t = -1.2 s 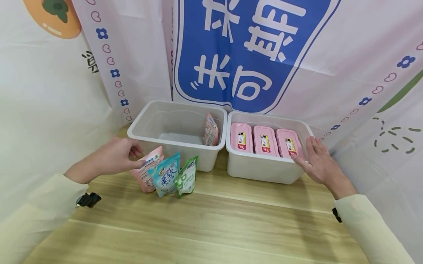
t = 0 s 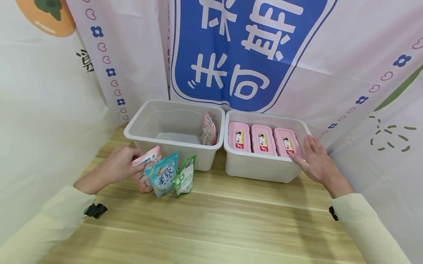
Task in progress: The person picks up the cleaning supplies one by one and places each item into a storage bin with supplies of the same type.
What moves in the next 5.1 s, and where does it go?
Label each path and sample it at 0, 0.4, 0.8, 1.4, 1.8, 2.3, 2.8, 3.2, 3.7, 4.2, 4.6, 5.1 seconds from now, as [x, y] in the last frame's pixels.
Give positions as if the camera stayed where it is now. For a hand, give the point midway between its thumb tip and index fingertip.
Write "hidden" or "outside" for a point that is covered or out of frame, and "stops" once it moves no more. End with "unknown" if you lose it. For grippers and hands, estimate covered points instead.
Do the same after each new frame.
pink detergent pouch: [145, 169] [145, 169] [145, 169] [145, 167] [145, 162] [141, 153] [132, 141] [131, 127] [137, 107] [147, 99] [152, 97] [154, 99]
left hand: [139, 164] [141, 163] [141, 162] [140, 159] [139, 154] [134, 146] [123, 131] [120, 115] [127, 92] [138, 85] [145, 83] [147, 87]

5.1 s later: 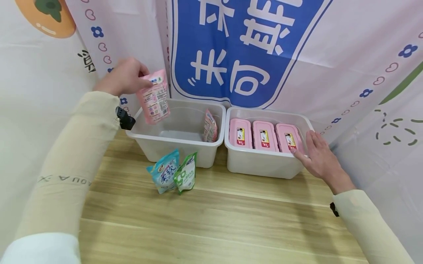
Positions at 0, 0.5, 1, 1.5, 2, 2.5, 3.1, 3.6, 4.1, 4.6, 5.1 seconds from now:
pink detergent pouch: [154, 97] [157, 103] [158, 109] [161, 113] [161, 117] [160, 120] [159, 122] [160, 124] [161, 124] [159, 124] [157, 125]
left hand: [147, 85] [150, 91] [151, 97] [154, 104] [154, 107] [152, 111] [153, 115] [154, 118] [154, 119] [153, 117] [149, 116]

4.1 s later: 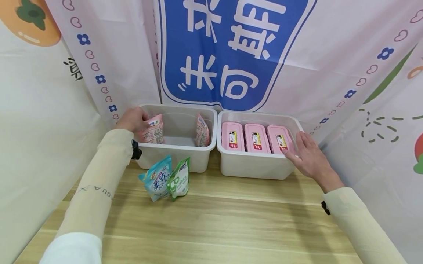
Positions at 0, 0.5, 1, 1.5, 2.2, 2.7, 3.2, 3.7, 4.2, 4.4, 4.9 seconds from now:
left hand: [145, 126] [143, 123] [140, 122] [138, 128] [141, 148] [149, 162] [151, 171] [148, 172] [148, 172] [148, 171] [145, 170]

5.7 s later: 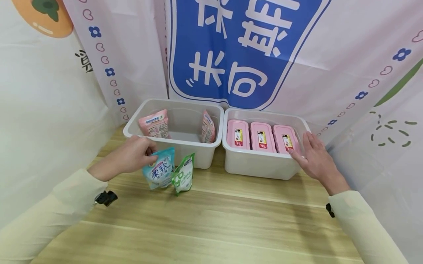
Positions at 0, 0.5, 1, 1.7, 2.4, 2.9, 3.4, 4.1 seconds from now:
blue detergent pouch: [159, 169] [158, 166] [156, 160] [154, 148] [152, 128] [152, 115] [154, 108] [161, 114]
left hand: [150, 159] [151, 155] [148, 148] [145, 133] [142, 110] [142, 96] [144, 88] [152, 98]

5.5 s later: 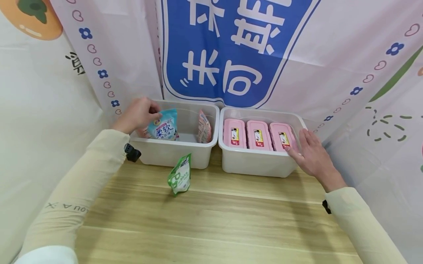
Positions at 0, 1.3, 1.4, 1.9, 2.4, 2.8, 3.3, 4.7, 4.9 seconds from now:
left hand: [156, 117] [154, 126] [154, 126] [154, 126] [150, 123] [148, 127] [148, 137] [165, 168] [168, 171]

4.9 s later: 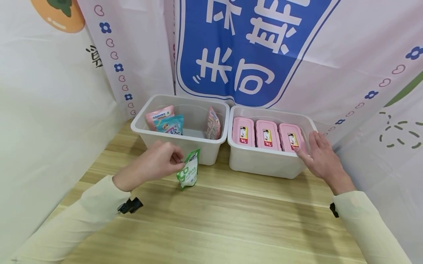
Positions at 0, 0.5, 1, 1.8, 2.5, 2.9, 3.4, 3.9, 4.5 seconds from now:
green and white detergent pouch: [189, 170] [189, 170] [189, 169] [187, 167] [186, 167] [185, 164] [182, 158] [183, 150] [184, 141]
left hand: [178, 164] [181, 165] [182, 163] [180, 160] [178, 157] [177, 152] [174, 145] [174, 137] [176, 125]

